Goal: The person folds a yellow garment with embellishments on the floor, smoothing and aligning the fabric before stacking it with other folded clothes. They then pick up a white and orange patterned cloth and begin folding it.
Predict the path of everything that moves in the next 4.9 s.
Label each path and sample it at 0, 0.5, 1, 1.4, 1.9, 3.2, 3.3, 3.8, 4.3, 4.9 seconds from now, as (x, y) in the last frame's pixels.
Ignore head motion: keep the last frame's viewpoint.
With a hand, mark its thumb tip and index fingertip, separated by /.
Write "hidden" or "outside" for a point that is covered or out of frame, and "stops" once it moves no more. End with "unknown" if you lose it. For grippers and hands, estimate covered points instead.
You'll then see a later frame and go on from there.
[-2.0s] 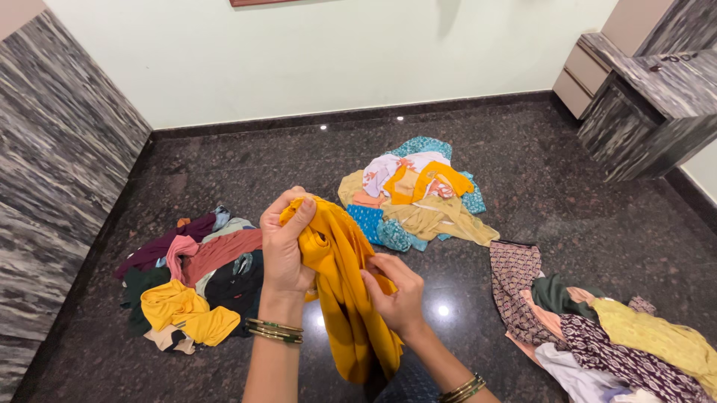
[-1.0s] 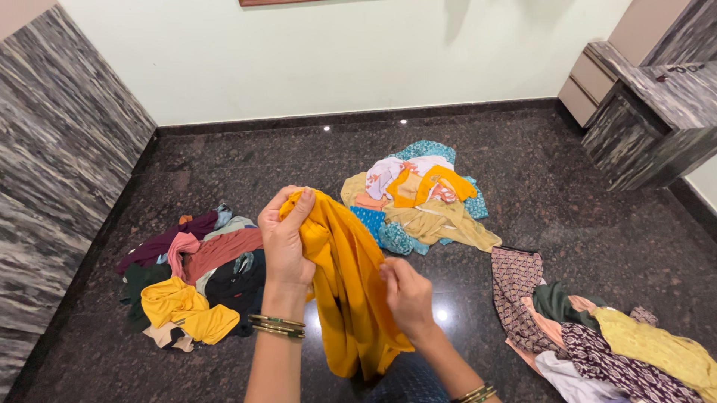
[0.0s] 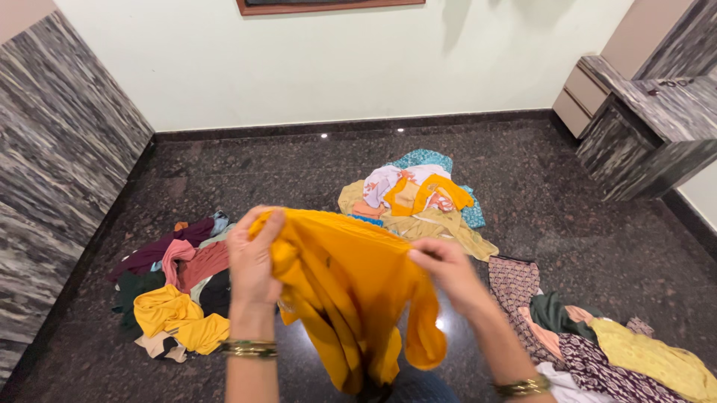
mustard yellow embellished garment: (350, 282) (404, 325) (378, 290) (363, 292) (354, 291) (348, 293) (347, 294) (351, 296) stops
left hand: (278, 214)/(278, 212) (402, 280)/(409, 271) (323, 219)/(327, 216) (330, 220)/(332, 214) (314, 223)/(315, 224) (310, 227)/(311, 230) (311, 227)/(312, 231) (307, 226)/(307, 226) (319, 218)/(322, 215) (307, 221)/(309, 218)
right hand: (409, 254)/(404, 254) (400, 265)/(394, 268) (427, 276)/(430, 265) (402, 276)/(406, 259) (375, 277)/(382, 257) (364, 288)/(372, 273) (359, 290)/(368, 275) (383, 279)/(381, 275) (387, 281)/(386, 277) (400, 276)/(405, 276)

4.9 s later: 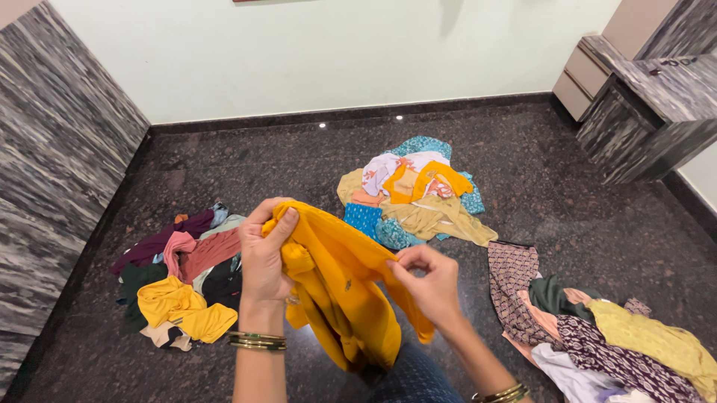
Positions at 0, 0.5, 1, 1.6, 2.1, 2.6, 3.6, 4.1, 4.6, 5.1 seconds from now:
mustard yellow embellished garment: (342, 280) (358, 291) (375, 306) (362, 291) (357, 285) (347, 285) (398, 249) (406, 285) (418, 304) (412, 315)
left hand: (292, 211)/(294, 207) (298, 227)/(296, 209) (360, 246)/(364, 246) (338, 227)/(341, 223) (325, 228)/(327, 224) (308, 234)/(310, 229) (335, 191)/(339, 188) (357, 221)/(370, 232) (396, 261)/(398, 253) (411, 276)/(412, 275)
right hand: (391, 263)/(396, 263) (412, 256)/(409, 257) (407, 286)/(400, 269) (384, 305)/(396, 278) (391, 266)/(392, 263) (430, 248)/(433, 246) (552, 208)/(585, 185) (441, 270)/(452, 269) (431, 279)/(444, 280) (424, 278)/(443, 277)

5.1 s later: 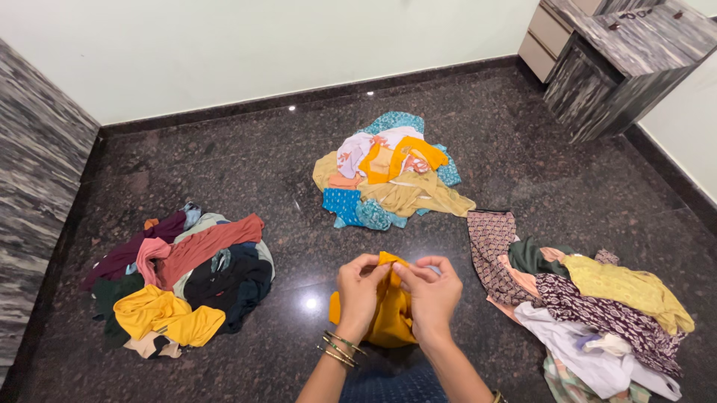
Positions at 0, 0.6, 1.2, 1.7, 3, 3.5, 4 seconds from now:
mustard yellow embellished garment: (390, 307) (377, 307) (324, 276) (255, 272) (291, 283) (306, 293) (302, 301)
left hand: (385, 266)/(387, 265) (372, 253)/(376, 249) (290, 220)/(301, 214) outside (260, 219)/(263, 212) (265, 253)/(270, 246) (256, 262)/(261, 256)
right hand: (399, 268)/(417, 264) (384, 285)/(387, 262) (344, 258)/(357, 240) (389, 196)/(373, 178) (310, 256)/(316, 249) (326, 274)/(333, 256) (323, 289)/(324, 268)

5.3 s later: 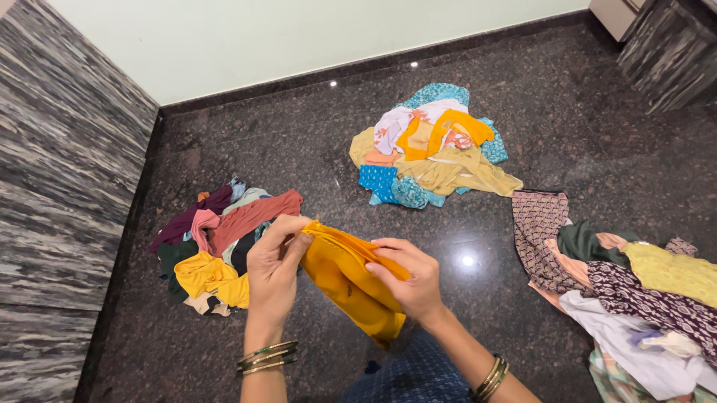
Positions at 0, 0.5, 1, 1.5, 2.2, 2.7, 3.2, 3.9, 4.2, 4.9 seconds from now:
mustard yellow embellished garment: (354, 280) (354, 277) (361, 275) (359, 267) (367, 271) (353, 276) (347, 270) (348, 272) (353, 274) (356, 270)
left hand: (309, 236)/(312, 227) (311, 235)/(315, 227) (304, 228)/(308, 220) (317, 201)/(320, 191) (315, 223)/(321, 218) (307, 224)/(313, 218) (306, 224)/(309, 217) (308, 223)/(313, 217) (307, 223)/(312, 217) (315, 213)/(320, 205)
right hand: (373, 265)/(375, 251) (370, 254)/(372, 245) (387, 238)/(390, 235) (393, 240)/(391, 237) (394, 229)/(405, 226) (365, 270)/(371, 246) (356, 271)/(357, 259) (359, 268)/(360, 253) (368, 256)/(367, 248) (392, 238)/(384, 232)

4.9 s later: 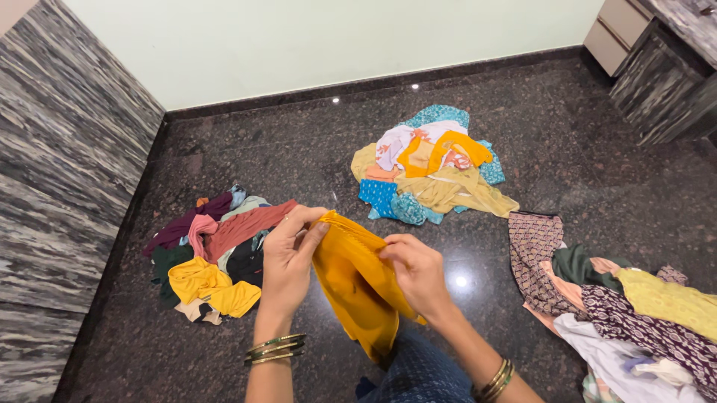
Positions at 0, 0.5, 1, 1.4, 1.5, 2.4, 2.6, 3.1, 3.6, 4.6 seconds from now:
mustard yellow embellished garment: (361, 282) (359, 281) (356, 294) (401, 316) (399, 316) (363, 275) (357, 283) (340, 272) stops
left hand: (326, 226)/(330, 219) (318, 224)/(321, 216) (276, 209)/(287, 213) (394, 269)/(389, 250) (396, 264)/(390, 255) (353, 242)/(355, 231) (350, 251)/(352, 241) (308, 239)/(306, 224) (315, 241)/(314, 228) (315, 244)/(314, 232)
right hand: (394, 255)/(387, 249) (388, 260)/(394, 258) (382, 270)/(376, 280) (389, 249)/(379, 251) (393, 252)/(385, 249) (389, 275)/(403, 231) (367, 281)/(371, 243) (372, 279)/(376, 257) (380, 263)/(384, 249) (366, 259)/(371, 255)

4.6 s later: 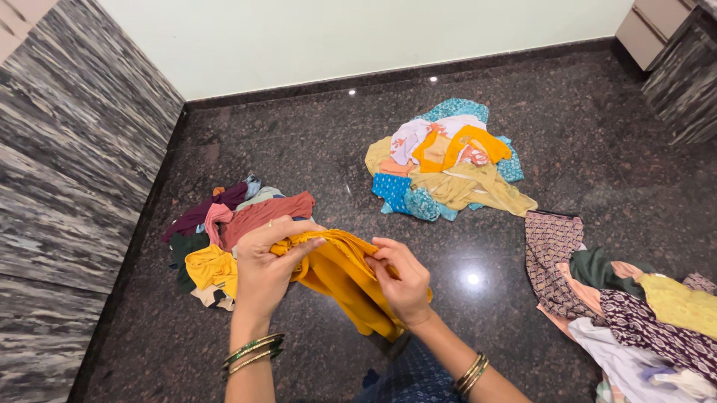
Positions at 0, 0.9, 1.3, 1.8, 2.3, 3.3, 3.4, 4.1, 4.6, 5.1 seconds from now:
left hand: (319, 243)/(318, 230) (305, 240)/(303, 227) (311, 235)/(307, 222) (314, 234)/(313, 222) (311, 230)/(309, 218) (315, 230)/(313, 218) (316, 230)/(314, 218) (318, 232)/(315, 220) (318, 230)/(316, 218) (312, 219)/(308, 210)
right hand: (373, 258)/(379, 254) (383, 252)/(384, 248) (387, 257)/(378, 248) (373, 256)/(375, 249) (388, 253)/(385, 252) (377, 270)/(376, 256) (379, 265)/(377, 255) (391, 260)/(384, 251) (376, 264)/(378, 255) (398, 254)/(398, 251)

